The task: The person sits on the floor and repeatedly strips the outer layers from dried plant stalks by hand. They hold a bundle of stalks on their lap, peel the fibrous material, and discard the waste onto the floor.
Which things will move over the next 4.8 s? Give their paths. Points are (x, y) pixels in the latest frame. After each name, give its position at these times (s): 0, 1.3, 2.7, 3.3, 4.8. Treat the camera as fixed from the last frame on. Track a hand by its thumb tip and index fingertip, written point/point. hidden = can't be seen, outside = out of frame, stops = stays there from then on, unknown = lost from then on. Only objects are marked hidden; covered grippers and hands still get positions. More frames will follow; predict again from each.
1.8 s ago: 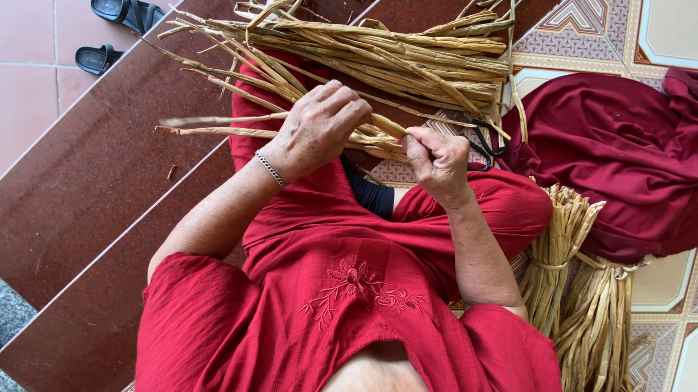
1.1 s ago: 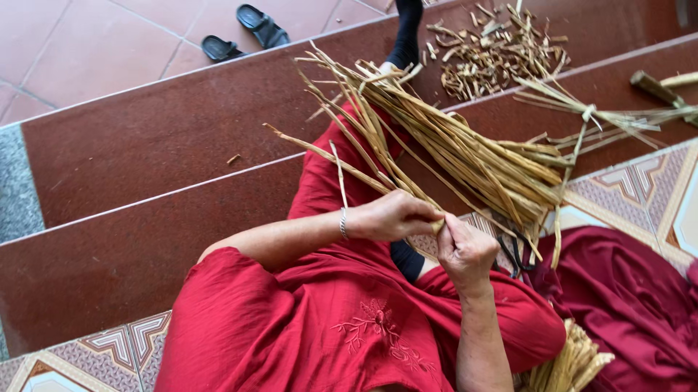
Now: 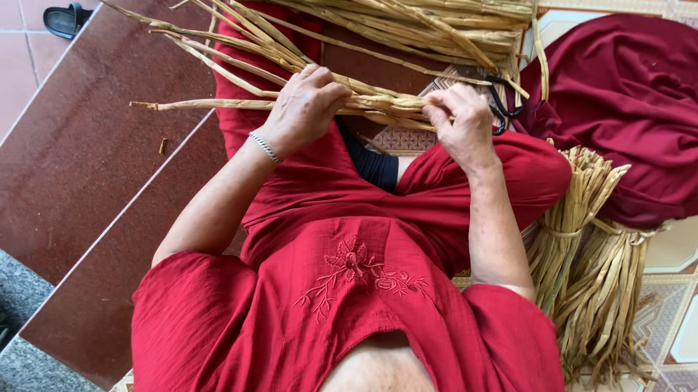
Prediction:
dried pale greenish plant stalk: hidden outside (406, 52) (374, 67) (379, 136)
left hand: (343, 103)/(346, 97) (366, 100)/(375, 77) (413, 77)/(428, 66) (416, 81)/(432, 64) (437, 138)/(452, 100)
right hand: (421, 108)/(426, 103) (462, 25)/(461, 21) (500, 112)/(500, 107) (476, 115)/(468, 110) (456, 105)/(463, 98)

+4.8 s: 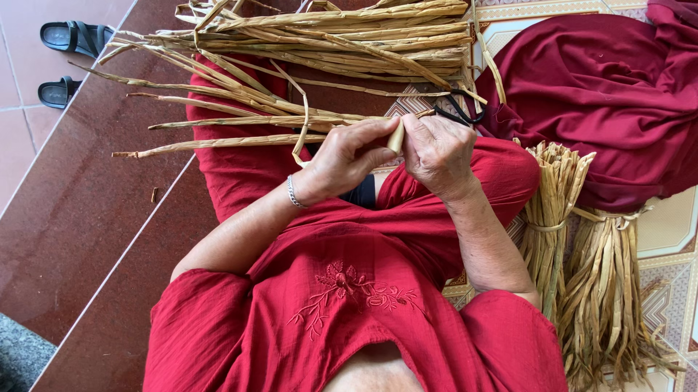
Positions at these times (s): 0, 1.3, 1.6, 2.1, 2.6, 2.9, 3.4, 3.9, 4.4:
dried pale greenish plant stalk: (322, 163) (244, 108) (255, 114) (233, 121) (225, 117) (230, 96) stops
dried tan plant stalk: hidden hidden hidden hidden hidden (319, 13) (310, 6) (317, 55) (308, 67)
left hand: (392, 156)/(397, 120) (267, 112)/(248, 111) (272, 116)/(269, 118) (321, 132)/(320, 103) (332, 134)/(323, 109) (331, 127)/(321, 108) (332, 120)/(321, 98) (363, 71)/(366, 35) (341, 75)/(350, 56)
right hand: (402, 124)/(405, 117) (418, 100)/(418, 100) (405, 104)/(407, 109) (398, 119)/(384, 108) (379, 136)/(381, 107) (422, 21)/(420, 15) (417, 5)/(418, 9) (436, 83)/(435, 75) (434, 96)/(430, 82)

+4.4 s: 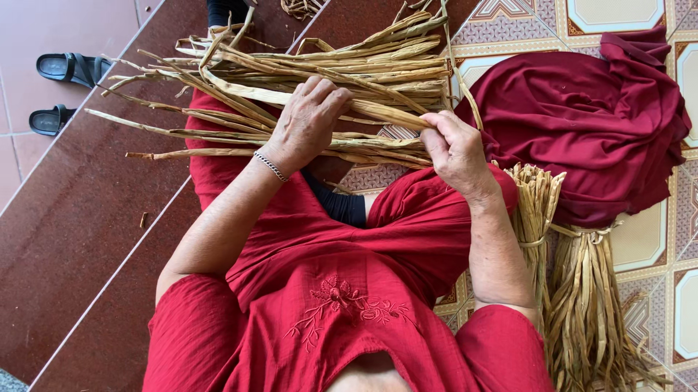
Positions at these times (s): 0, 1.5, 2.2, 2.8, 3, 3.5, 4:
dried tan plant stalk: (311, 102) (303, 187) (320, 155) (347, 138) (341, 135) (278, 120) (283, 133)
left hand: (341, 110)/(350, 94) (359, 131)/(359, 145) (364, 145)/(359, 138) (383, 147)/(384, 117) (378, 140)/(376, 124) (312, 126)/(298, 115) (280, 137)/(276, 136)
right hand: (426, 131)/(423, 118) (406, 123)/(403, 117) (397, 129)/(394, 127) (391, 127)/(389, 120) (388, 132)/(384, 125) (438, 97)/(436, 97) (410, 138)/(411, 133)

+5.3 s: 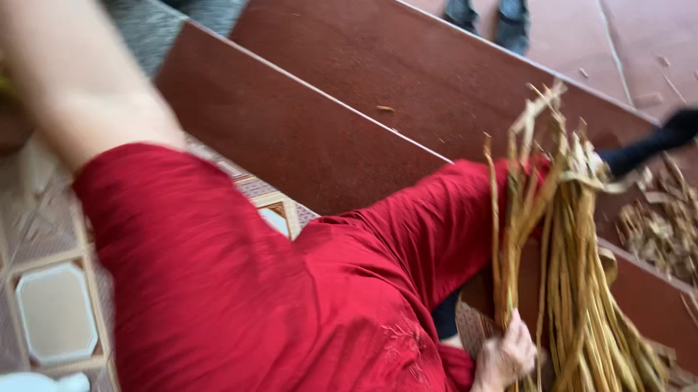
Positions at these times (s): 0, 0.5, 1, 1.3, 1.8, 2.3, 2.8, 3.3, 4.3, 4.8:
dried pale yellow plant stalk: hidden hidden hidden (551, 251) (557, 257) (559, 279) outside (589, 293) (509, 241) (518, 244)
left hand: (500, 50)/(511, 36) (569, 178)/(576, 178) (542, 273)/(568, 267) (552, 266)/(556, 264) (558, 264)/(563, 266) (541, 259)/(552, 257) (590, 300)/(658, 298) (582, 350)/(638, 373) (529, 308)/(531, 302) (537, 311)/(556, 317)
right hand: (504, 335)/(515, 310) (478, 307)/(508, 292) (545, 326)/(552, 327) (546, 323)/(550, 323) (540, 318)/(545, 319) (594, 382)/(594, 381) outside outside (537, 356)/(540, 348) (532, 344)/(537, 341)

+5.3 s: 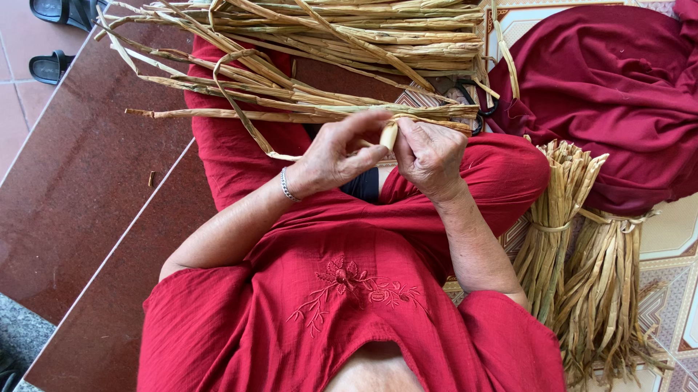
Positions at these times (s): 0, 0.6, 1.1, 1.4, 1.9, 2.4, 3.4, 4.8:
dried pale yellow plant stalk: (286, 157) (285, 158) (272, 108) (312, 112) (315, 124) hidden hidden hidden
dried golden plant stalk: hidden hidden hidden hidden hidden (349, 46) (378, 47) (332, 92)
left hand: (379, 151)/(387, 117) (381, 130)/(382, 122) (271, 111)/(252, 112) (309, 120)/(304, 117) (347, 127)/(349, 99) (341, 127)/(339, 105) (359, 55)/outside (412, 86)/(406, 86)
right hand: (399, 126)/(400, 119) (393, 128)/(392, 122) (457, 97)/(462, 94) (436, 111)/(440, 113) (380, 144)/(388, 109) (402, 48)/(403, 43) (473, 77)/(491, 73) (472, 122)/(473, 106)

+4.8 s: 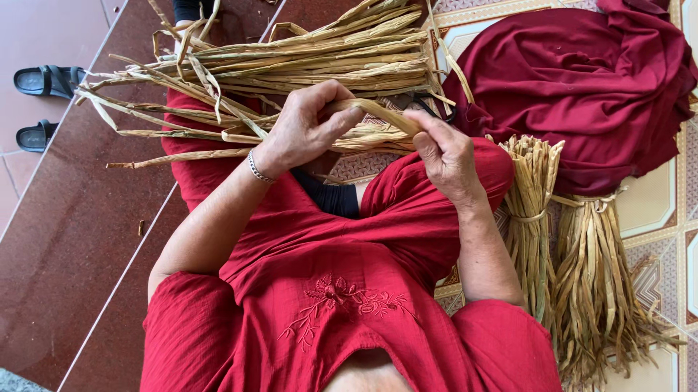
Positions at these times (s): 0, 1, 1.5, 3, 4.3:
dried golden plant stalk: (286, 128) (279, 142) (297, 184) (291, 175) (270, 169)
left hand: (356, 113)/(352, 113) (339, 126)/(344, 108) (342, 128)/(345, 138) (363, 140)/(355, 135) (270, 109)/(270, 103)
right hand: (415, 135)/(414, 121) (391, 139)/(383, 132) (378, 134)/(379, 123) (369, 142)/(369, 139) (369, 134)/(362, 118)

